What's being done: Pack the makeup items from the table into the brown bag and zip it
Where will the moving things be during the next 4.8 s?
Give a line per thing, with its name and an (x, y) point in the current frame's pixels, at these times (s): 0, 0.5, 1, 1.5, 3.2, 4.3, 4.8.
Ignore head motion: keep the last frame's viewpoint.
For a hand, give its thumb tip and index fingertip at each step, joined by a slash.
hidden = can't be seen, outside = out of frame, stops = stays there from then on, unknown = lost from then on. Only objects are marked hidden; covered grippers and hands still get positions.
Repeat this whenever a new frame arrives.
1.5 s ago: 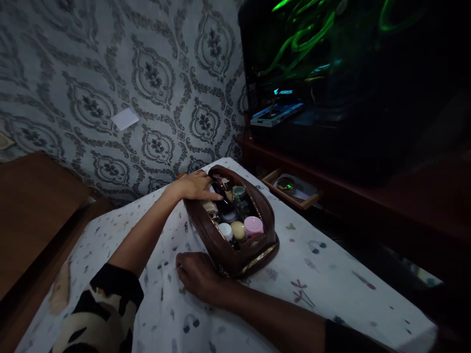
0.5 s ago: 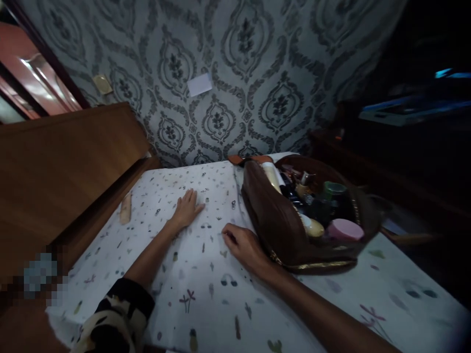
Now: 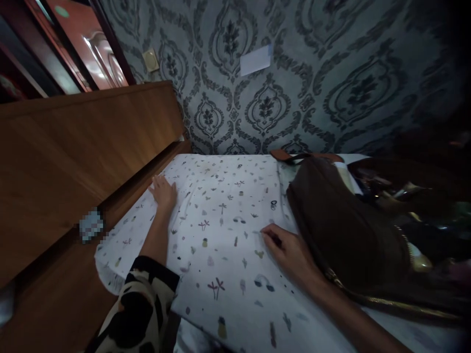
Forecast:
beige cosmetic tube: (168, 186) (174, 185) (192, 183) (215, 186) (269, 225) (271, 222) (327, 180)
left hand: (174, 183)/(164, 176) (171, 180)/(167, 181) (195, 186)/(192, 175) (218, 190)/(213, 179) (263, 198)/(261, 188) (253, 216)/(281, 214) (296, 181)/(327, 177)
right hand: (263, 235)/(262, 240) (263, 235)/(261, 240) (263, 235)/(261, 240) (265, 235)/(262, 239) (267, 226)/(262, 207) (277, 222)/(271, 206) (277, 222)/(268, 204)

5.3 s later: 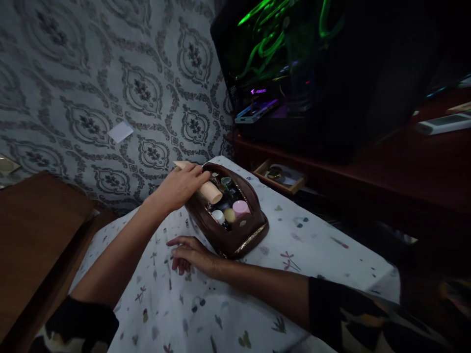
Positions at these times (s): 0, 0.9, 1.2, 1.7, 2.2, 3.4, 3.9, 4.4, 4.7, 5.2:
beige cosmetic tube: (199, 183) (216, 195) stops
left hand: (194, 183)/(206, 180) (195, 172)/(201, 173) (203, 179)/(206, 183) (193, 178)/(205, 178) (193, 175)/(200, 175) unknown
right hand: (171, 252)/(165, 246) (173, 260)/(168, 262) (170, 261)/(168, 265) (164, 293)/(156, 295) (225, 155)/(223, 160) (208, 168)/(202, 178) (204, 171)/(205, 174) (200, 172)/(202, 175) (203, 171)/(200, 170) (202, 172)/(198, 162)

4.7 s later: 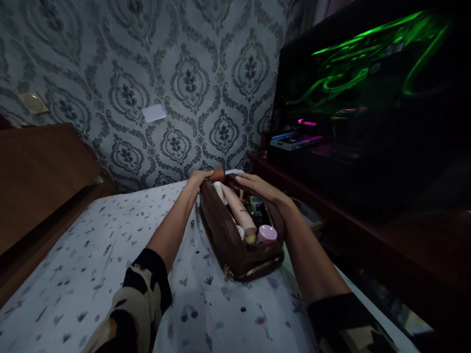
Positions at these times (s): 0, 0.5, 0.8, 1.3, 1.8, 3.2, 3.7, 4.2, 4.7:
left hand: (217, 170)/(213, 172) (219, 167)/(217, 162) (220, 167)/(223, 162) (223, 177)/(229, 169) (227, 191)/(232, 177) (286, 260)/(263, 213) (282, 260)/(261, 216) (207, 184)/(206, 178) (230, 189)/(217, 173)
right hand: (233, 179)/(226, 176) (232, 179)/(227, 168) (234, 178)/(229, 161) (236, 183)/(226, 170) (238, 189)/(229, 178) (285, 198)/(255, 196) (251, 212)/(249, 193) (249, 214)/(247, 193) (249, 216)/(246, 193)

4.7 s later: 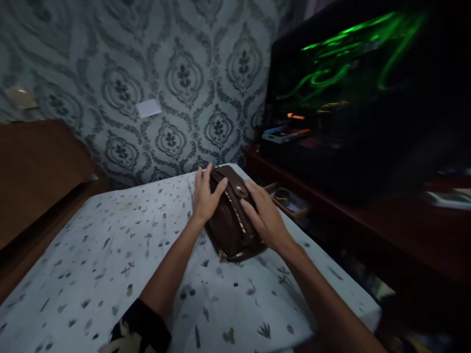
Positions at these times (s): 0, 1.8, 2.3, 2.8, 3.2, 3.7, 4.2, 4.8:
left hand: (224, 180)/(212, 166) (206, 172)/(203, 177) unknown
right hand: (242, 203)/(239, 182) (228, 210)/(237, 184) stops

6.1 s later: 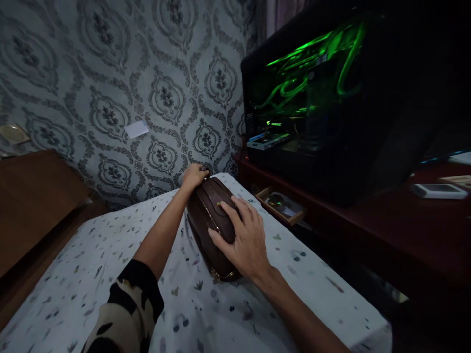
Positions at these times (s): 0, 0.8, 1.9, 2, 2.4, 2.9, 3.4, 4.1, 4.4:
left hand: (209, 173)/(207, 175) (198, 178)/(198, 178) (192, 182)/(192, 187) (191, 181)/(191, 187) (193, 186)/(193, 192) (216, 177)/(214, 180) (217, 175)/(214, 183) (204, 207)/(207, 195) (201, 207)/(197, 193)
right hand: (212, 227)/(220, 203) (223, 221)/(222, 201) (213, 231)/(217, 208) (213, 231)/(216, 210) (212, 231)/(216, 211) (214, 232)/(215, 210) (215, 231)/(215, 212) (225, 226)/(226, 205) (214, 231)/(224, 206)

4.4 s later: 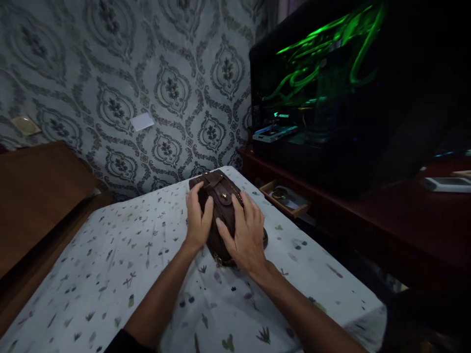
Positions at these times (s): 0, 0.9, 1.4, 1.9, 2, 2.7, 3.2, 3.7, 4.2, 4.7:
left hand: (207, 196)/(203, 182) (197, 177)/(200, 179) (201, 196)/(209, 193) (199, 193)/(203, 190) (203, 186)/(204, 181) (223, 177)/(224, 177) (223, 168)/(221, 177) (229, 172)/(224, 184) (227, 189)/(227, 185) (228, 190)/(228, 185)
right hand: (220, 218)/(230, 194) (221, 215)/(232, 192) (222, 215)/(229, 194) (222, 217)/(227, 196) (223, 216)/(227, 196) (221, 223)/(223, 203) (222, 223)/(222, 203) (231, 213)/(230, 194) (243, 208)/(241, 192) (253, 200)/(243, 191)

